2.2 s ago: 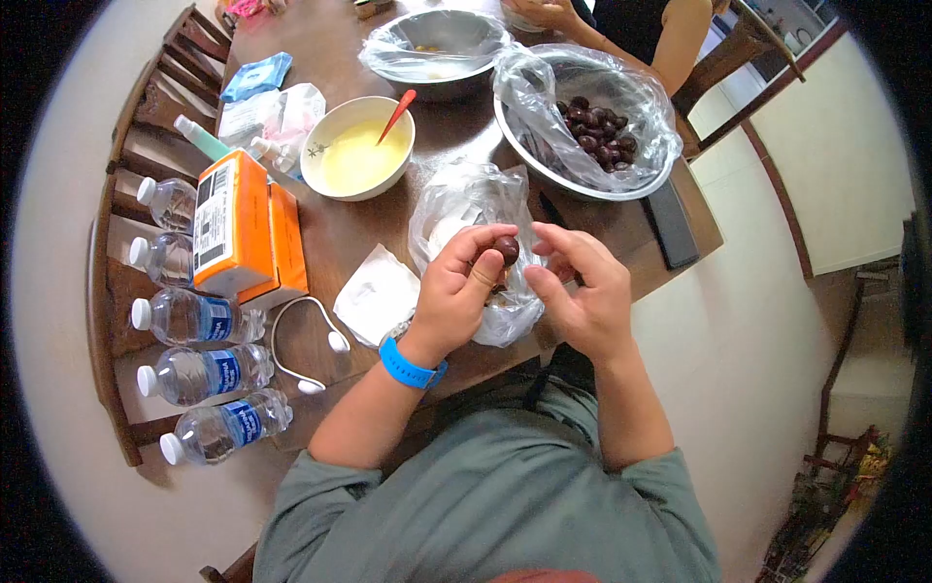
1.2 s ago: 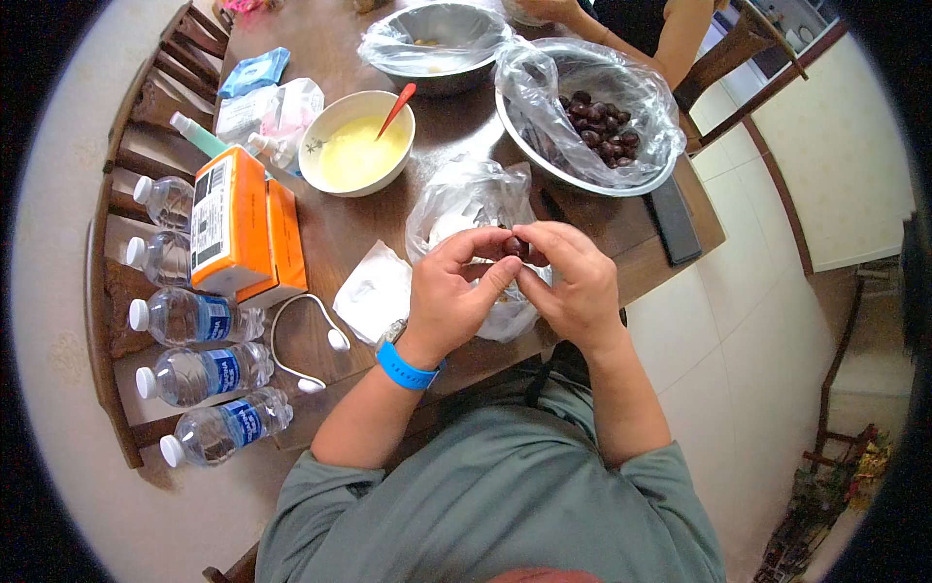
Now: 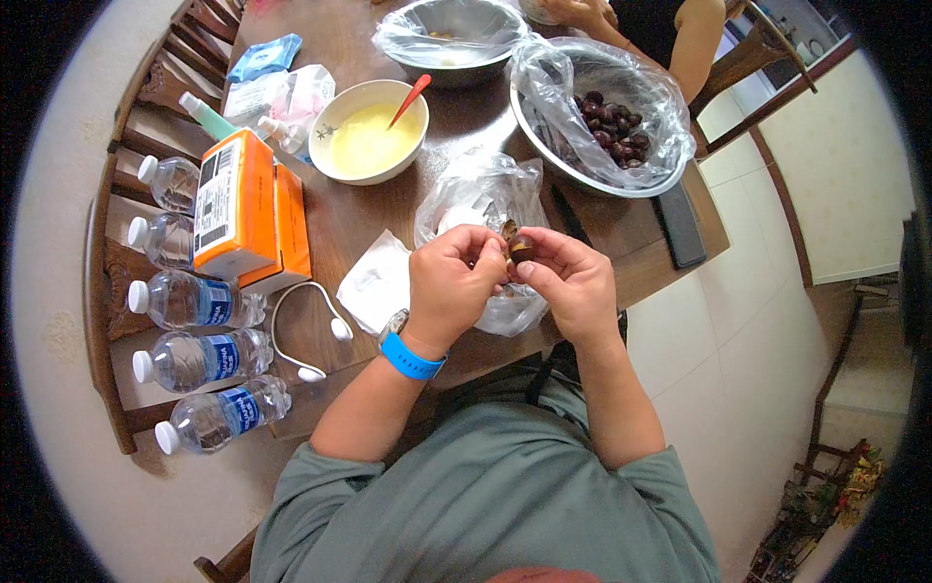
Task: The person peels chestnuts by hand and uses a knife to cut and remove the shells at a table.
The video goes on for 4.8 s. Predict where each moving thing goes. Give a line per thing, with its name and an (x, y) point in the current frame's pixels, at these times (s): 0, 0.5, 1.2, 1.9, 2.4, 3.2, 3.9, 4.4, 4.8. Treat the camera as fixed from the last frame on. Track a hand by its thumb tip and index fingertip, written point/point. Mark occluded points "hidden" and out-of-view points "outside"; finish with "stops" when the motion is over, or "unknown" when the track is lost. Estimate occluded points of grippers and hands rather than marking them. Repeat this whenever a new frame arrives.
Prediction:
left hand: (498, 241)/(503, 249) (511, 257)/(516, 217) (517, 259)/(532, 225) (518, 259)/(523, 226) (521, 257)/(525, 222) (508, 240)/(520, 218) (517, 253)/(527, 220) (520, 254)/(527, 230) (515, 250)/(521, 228)
right hand: (523, 264)/(522, 233) (529, 251)/(532, 226) (541, 243)/(530, 237) (537, 245)/(529, 242) (541, 242)/(530, 241) (539, 246)/(530, 245) (534, 244)/(521, 241) (534, 252)/(515, 243) (529, 244)/(517, 245)

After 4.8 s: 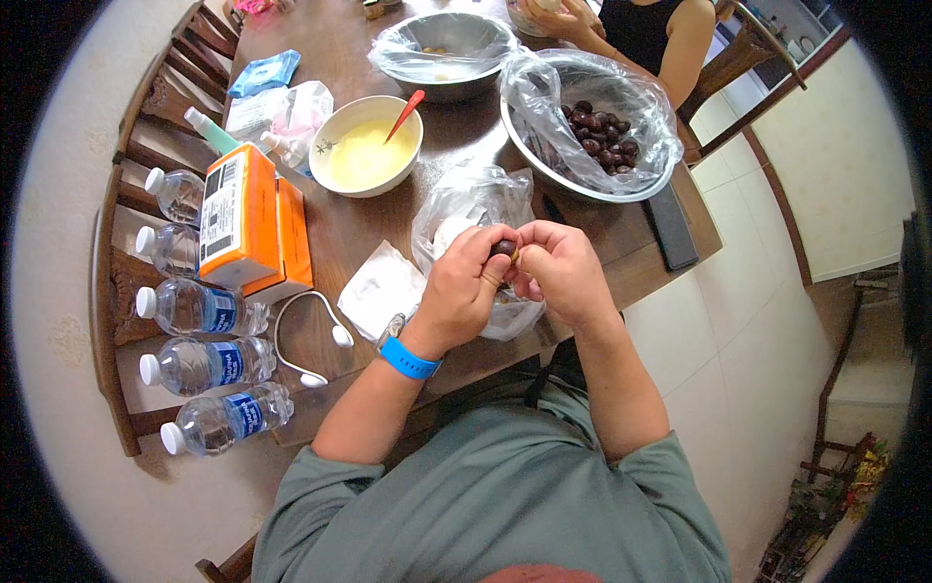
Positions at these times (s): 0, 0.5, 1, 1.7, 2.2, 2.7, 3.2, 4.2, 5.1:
left hand: (505, 255)/(511, 235) (504, 251)/(508, 233) (510, 269)/(532, 237) (500, 252)/(510, 222) (507, 258)/(515, 232) (510, 262)/(517, 238) (512, 263)/(521, 241) (502, 255)/(510, 224) (506, 255)/(511, 234)
right hand: (519, 250)/(508, 252) (523, 253)/(514, 253) (526, 255)/(512, 253) (526, 256)/(514, 250) (525, 254)/(517, 254) (526, 259)/(521, 259) (529, 255)/(526, 256) (520, 246)/(515, 245) (521, 248)/(508, 252)

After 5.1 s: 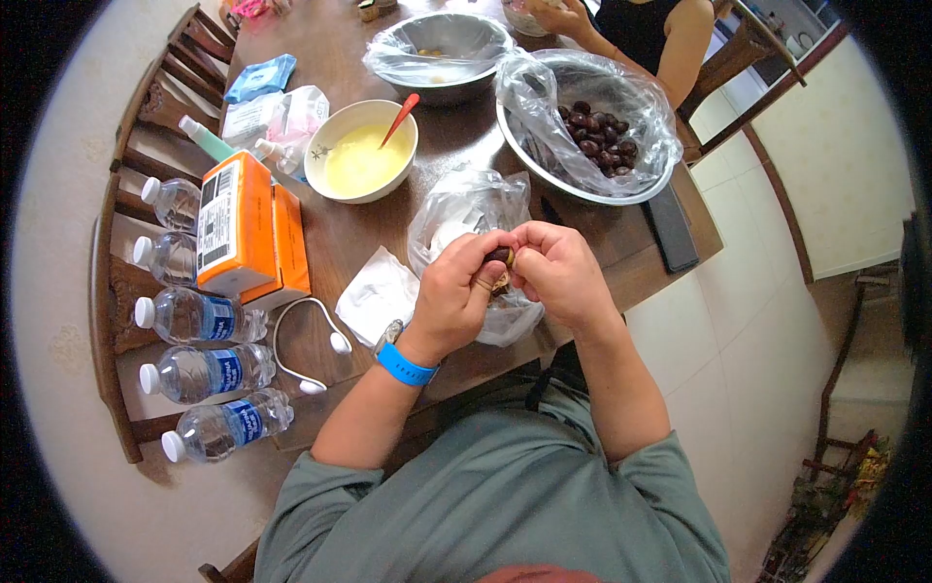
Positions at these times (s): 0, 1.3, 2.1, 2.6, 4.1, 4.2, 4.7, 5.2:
left hand: (502, 261)/(507, 240) (504, 257)/(504, 233) (501, 255)/(506, 227) (500, 253)/(503, 233) (488, 247)/(495, 227) (499, 257)/(503, 231) (508, 261)/(506, 236) (483, 246)/(499, 224)
right hand: (517, 254)/(504, 258) (515, 255)/(507, 265) (513, 255)/(507, 258) (513, 254)/(507, 270) (506, 259)/(502, 272) (510, 260)/(506, 273) (516, 262)/(508, 276) (520, 254)/(511, 263)

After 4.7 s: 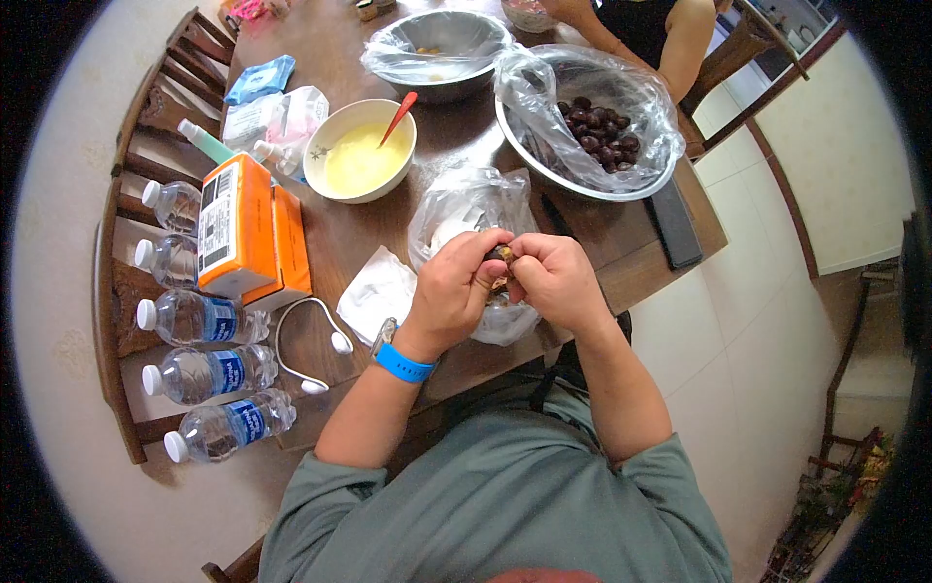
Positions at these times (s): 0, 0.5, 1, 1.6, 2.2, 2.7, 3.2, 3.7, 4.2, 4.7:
chestnut: (501, 255) (495, 244) (471, 234) (489, 245) (496, 241) (506, 258) stops
left hand: (507, 259)/(505, 234) (482, 245)/(498, 222) (468, 244)/(484, 208) (485, 263)/(488, 204) (495, 257)/(500, 217) (498, 266)/(512, 232) (490, 268)/(514, 237) (502, 266)/(509, 229) (504, 273)/(515, 240) (506, 270)/(513, 243)
right hand: (516, 260)/(508, 275) (520, 252)/(510, 261) (517, 246)/(506, 259) (499, 252)/(492, 236) (509, 252)/(497, 250) (513, 261)/(499, 268) (519, 257)/(499, 271) (515, 253)/(509, 272) (522, 265)/(512, 274) (525, 257)/(520, 277)

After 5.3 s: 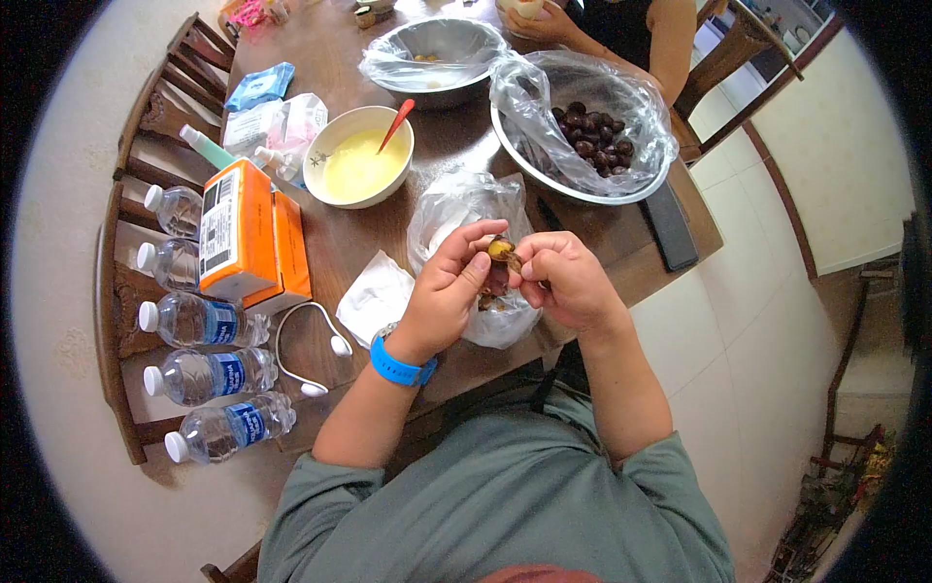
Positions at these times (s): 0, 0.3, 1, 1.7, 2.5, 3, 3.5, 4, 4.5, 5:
chestnut: (501, 249) (496, 251) (478, 234) (496, 248) (496, 250) (490, 244) (497, 257) (496, 248) stops
left hand: (485, 254)/(503, 228) (497, 266)/(500, 229) (481, 249)/(479, 214) (496, 260)/(496, 224) (494, 260)/(494, 228) (489, 260)/(494, 227) (505, 272)/(504, 236) (499, 259)/(501, 235) (485, 252)/(486, 212) (492, 261)/(485, 225)
right hand: (525, 268)/(517, 275) (524, 269)/(516, 275) (503, 264)/(506, 279) (513, 254)/(504, 268) (508, 249)/(494, 261) (506, 251)/(505, 267) (515, 256)/(512, 277) (511, 256)/(500, 275) (515, 251)/(506, 264) (520, 262)/(523, 246)

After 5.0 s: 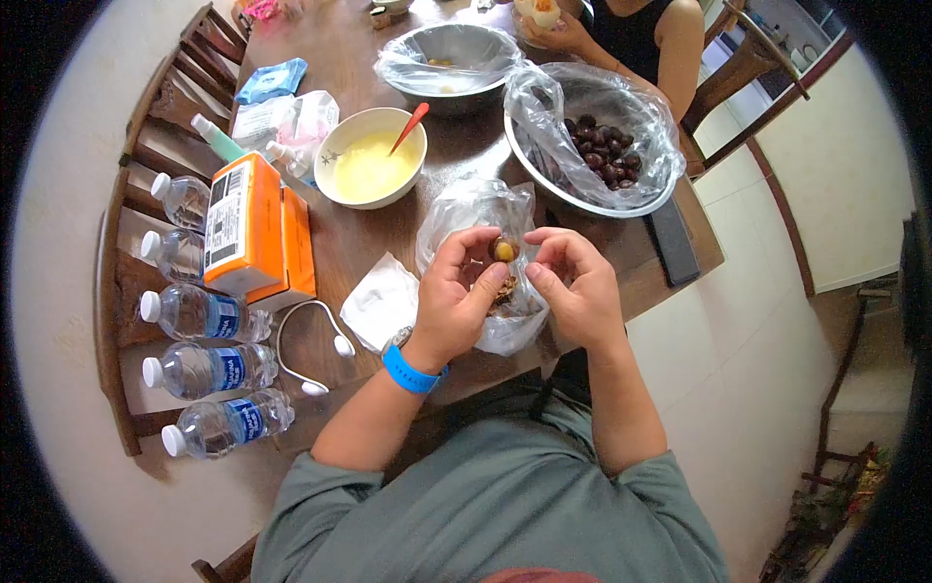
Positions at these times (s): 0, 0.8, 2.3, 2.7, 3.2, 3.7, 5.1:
chestnut: (502, 251) (493, 241) (480, 239) (482, 245) (478, 243) stops
black knife: (555, 217) (578, 268) (535, 300) (536, 302) (562, 305) (539, 299) (538, 296)
left hand: (502, 269)/(497, 233) (486, 251)/(490, 228) (489, 252)/(477, 228) (494, 256)/(482, 233) (487, 254)/(475, 231) (481, 247)/(470, 224) (462, 241)/(467, 221)
right hand: (530, 270)/(533, 255) (585, 296)/(599, 275) (557, 339)/(563, 317) (555, 341)/(560, 320) (565, 323)/(571, 307) (558, 338)/(562, 320) (553, 338)/(563, 313)

